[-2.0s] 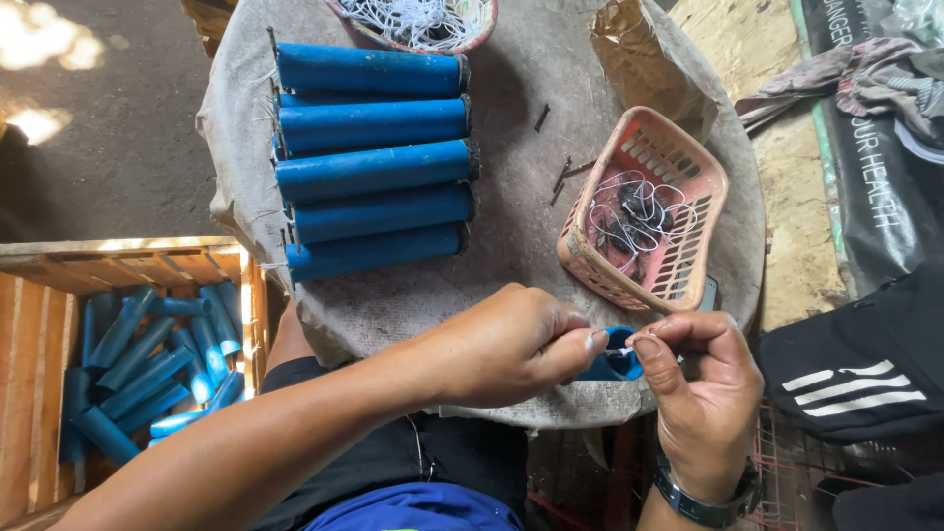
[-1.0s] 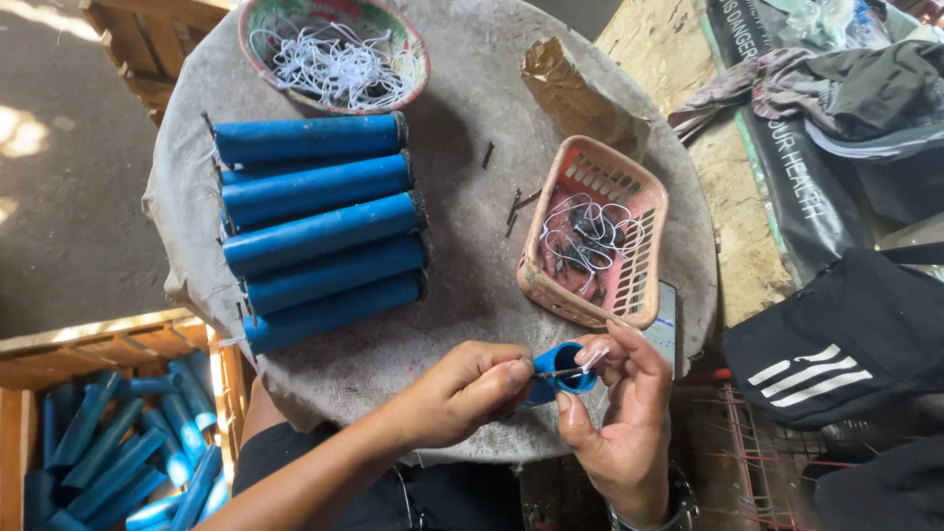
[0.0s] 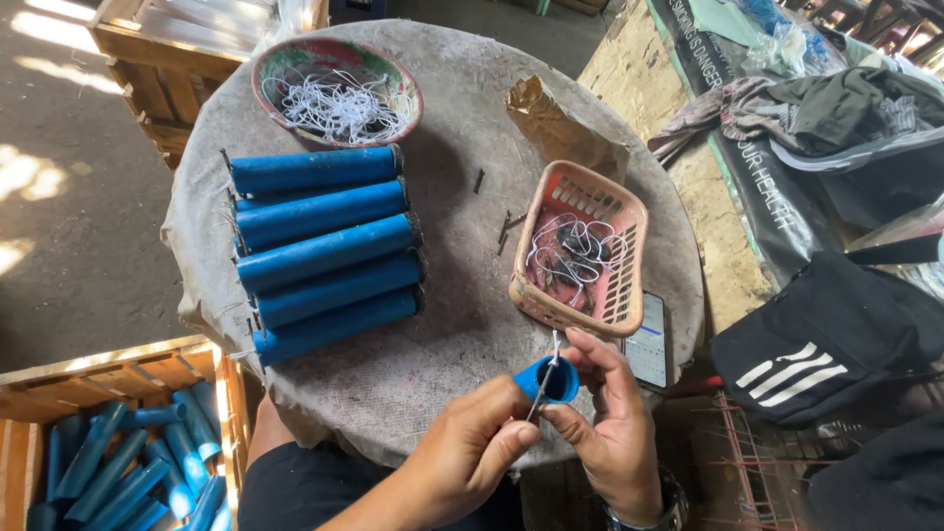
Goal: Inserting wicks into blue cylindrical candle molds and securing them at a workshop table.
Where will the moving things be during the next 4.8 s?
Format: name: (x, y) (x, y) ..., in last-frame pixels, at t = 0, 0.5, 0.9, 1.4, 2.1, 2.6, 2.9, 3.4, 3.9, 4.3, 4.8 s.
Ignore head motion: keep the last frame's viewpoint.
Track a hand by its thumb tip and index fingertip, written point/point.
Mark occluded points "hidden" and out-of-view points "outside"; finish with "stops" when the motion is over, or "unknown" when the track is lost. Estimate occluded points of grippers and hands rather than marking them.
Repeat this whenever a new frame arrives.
blue cylindrical candle mold: (544, 382) (558, 381) (547, 409) (569, 405) (563, 423) (568, 428) (547, 422) (533, 408) (529, 411) (547, 399) (549, 380)
dark metal nail: (540, 392) (561, 389) (548, 399) (566, 399) (560, 409) (555, 416) (539, 419) (546, 419) (549, 421) (596, 411) hidden
dark mold cap with white wick: (555, 348) (568, 351) (585, 391) (587, 406) (578, 410) (572, 413) (553, 415) (507, 379) (510, 372) (498, 370) (472, 394)
left hand: (532, 424)/(518, 432) (564, 440)/(531, 435) (515, 393)/(499, 413) (556, 391)/(522, 425) (552, 387)/(526, 415) (537, 409)/(511, 438) (525, 424)/(512, 440) (529, 453)/(499, 454) (541, 468)/(492, 466) (512, 450)/(494, 434) (473, 413)/(472, 351)
right hand: (548, 407)/(576, 336) (555, 407)/(572, 335) (587, 402)/(572, 381) (591, 400)/(582, 400) (572, 397)/(569, 399) (568, 466)/(555, 390) (533, 456)/(544, 400) (531, 443)/(536, 388) (526, 456)/(529, 395) (564, 435)/(560, 388) (612, 382)/(582, 355)

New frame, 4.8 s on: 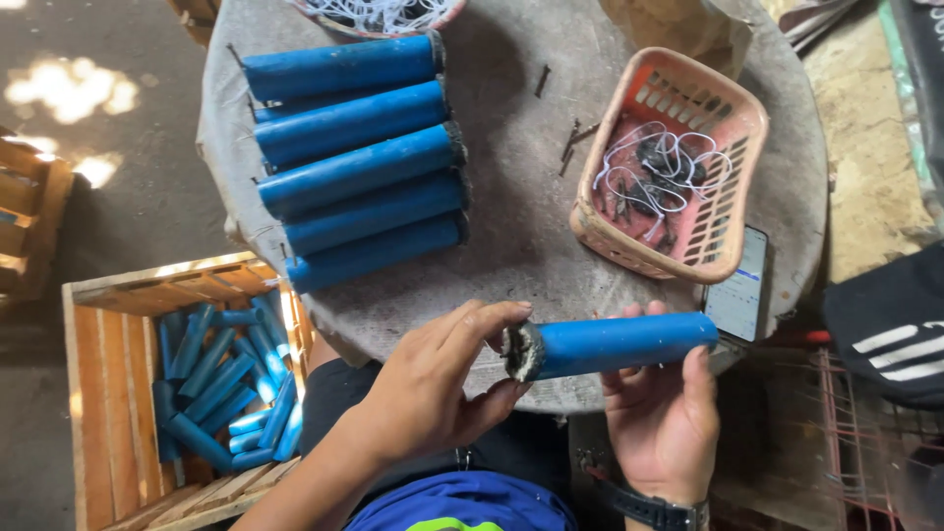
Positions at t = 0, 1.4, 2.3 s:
blue cylindrical candle mold: (617, 344) (599, 346) (570, 299)
dark metal nail: hidden (687, 356) (654, 315)
dark mold cap with white wick: (522, 351) (506, 338) (504, 311)
left hand: (521, 379)/(522, 309) (521, 377)/(523, 297) (523, 335)/(517, 238)
right hand: (699, 350)/(660, 310) (626, 366)/(591, 330) (536, 360)/(560, 270)

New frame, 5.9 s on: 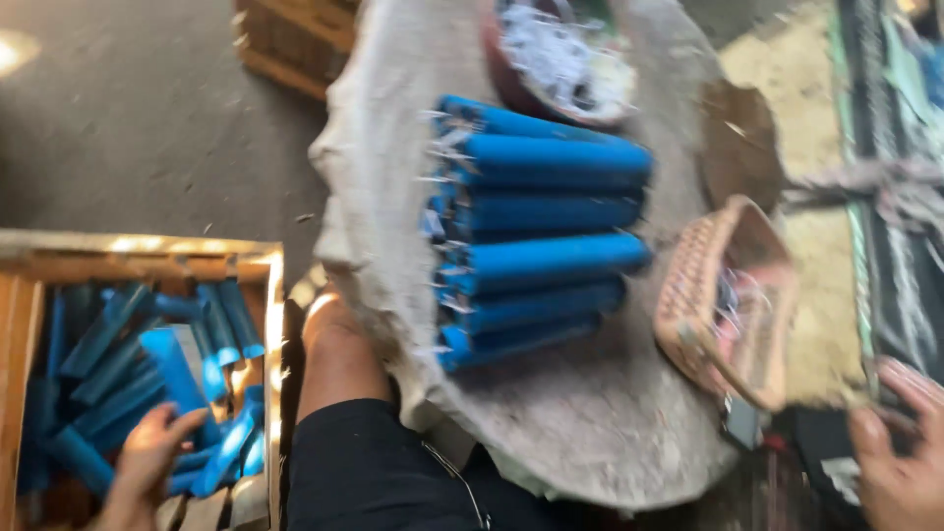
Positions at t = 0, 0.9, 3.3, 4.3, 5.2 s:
blue cylindrical candle mold: (180, 378) (733, 444) (845, 530) outside (781, 516)
dark mold cap with white wick: hidden (714, 283) outside outside outside
left hand: (199, 412)/(177, 404) (667, 460)/(687, 416) outside outside outside
right hand: (863, 410)/(884, 376) (725, 285)/(720, 273) (923, 482)/(930, 465) outside (848, 494)/(835, 458)

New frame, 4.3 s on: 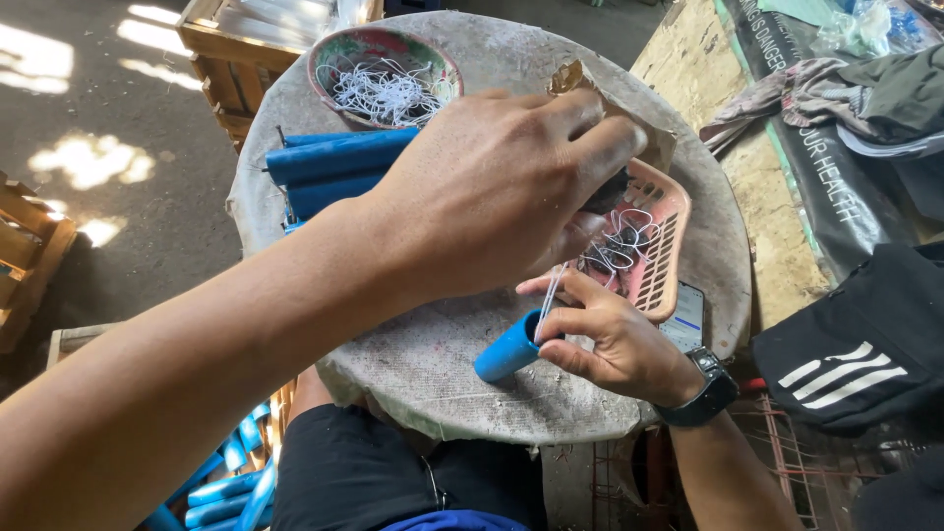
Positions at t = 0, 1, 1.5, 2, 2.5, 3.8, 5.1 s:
blue cylindrical candle mold: (512, 348) (513, 353) (507, 357) (514, 356) (521, 345) (531, 351) (631, 325)
dark mold cap with white wick: (605, 190) (602, 259) (609, 266) (588, 271) (533, 284) (552, 317) (671, 276)
left hand: (595, 221)/(613, 152) (596, 292)/(627, 220) (606, 311)/(635, 225) (589, 299)/(603, 244) (529, 315)/(542, 265) (546, 347)/(553, 306) (588, 360)/(576, 355)
right hand: (544, 355)/(537, 353) (564, 320)/(563, 299) (552, 331)/(555, 319) (541, 365)/(547, 351) (525, 350)/(546, 311) (533, 350)/(594, 304) (680, 296)/(643, 270)

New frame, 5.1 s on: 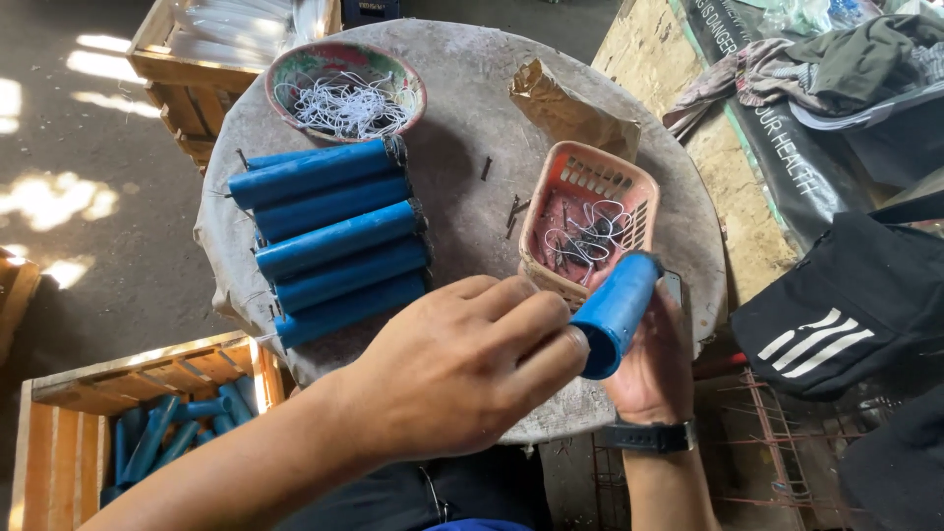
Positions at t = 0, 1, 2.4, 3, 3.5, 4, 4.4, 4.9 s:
blue cylindrical candle mold: (615, 313) (526, 389) (509, 343) (558, 342) (599, 342) (624, 335) (614, 339) (576, 335)
dark mold cap with white wick: (646, 261) hidden (524, 309) (545, 307) (561, 306) (604, 305) (586, 310) (546, 334)
dark metal nail: hidden hidden hidden hidden hidden hidden (588, 196) (583, 242)
left hand: (573, 350)/(561, 347) (537, 346)/(528, 338) (510, 294)/(494, 296) (593, 327)/(566, 320) (586, 202)/(583, 201) (578, 222)/(564, 205) (568, 189)/(574, 192) (561, 240)/(541, 254)
right hand: (659, 279)/(621, 258) (529, 355)/(535, 364) (539, 333)/(538, 328) (565, 350)/(574, 340) (652, 342)/(645, 348) (668, 352)/(675, 362) (662, 333)/(654, 337) (621, 316)/(614, 317)

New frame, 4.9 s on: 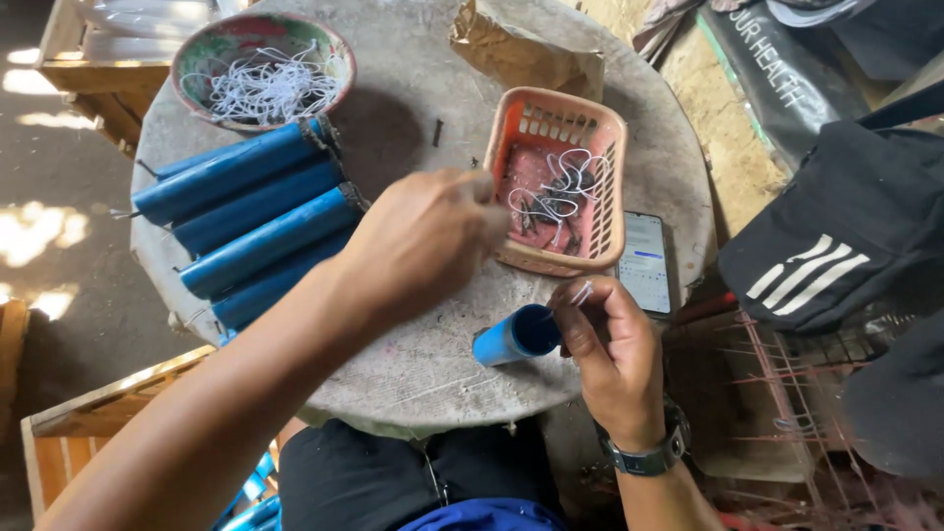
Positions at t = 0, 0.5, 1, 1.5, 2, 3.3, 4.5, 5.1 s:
blue cylindrical candle mold: (516, 336) (511, 333) (515, 329) (513, 328) (515, 323) (450, 339) (472, 354) (469, 350)
dark mold cap with white wick: (482, 341) (550, 300) (547, 301) (550, 301) (546, 304) (455, 323) (481, 348) (482, 340)
dark metal nail: (530, 218) (506, 334) (510, 322) (516, 320) (523, 316) (441, 338) (463, 348) (465, 347)
left hand: (490, 228)/(471, 247) (465, 349)/(461, 353) (474, 351)/(471, 358) (478, 356)/(477, 362) (482, 341)/(481, 351) (427, 353)/(417, 381) (448, 358)/(414, 384) (458, 358)/(430, 383)
right hand: (562, 310)/(559, 308) (540, 310)/(541, 308) (538, 310)/(538, 303) (542, 311)/(542, 306) (535, 314)/(537, 313) (429, 362)/(452, 310) (487, 339)/(481, 340) (477, 344)/(475, 343)

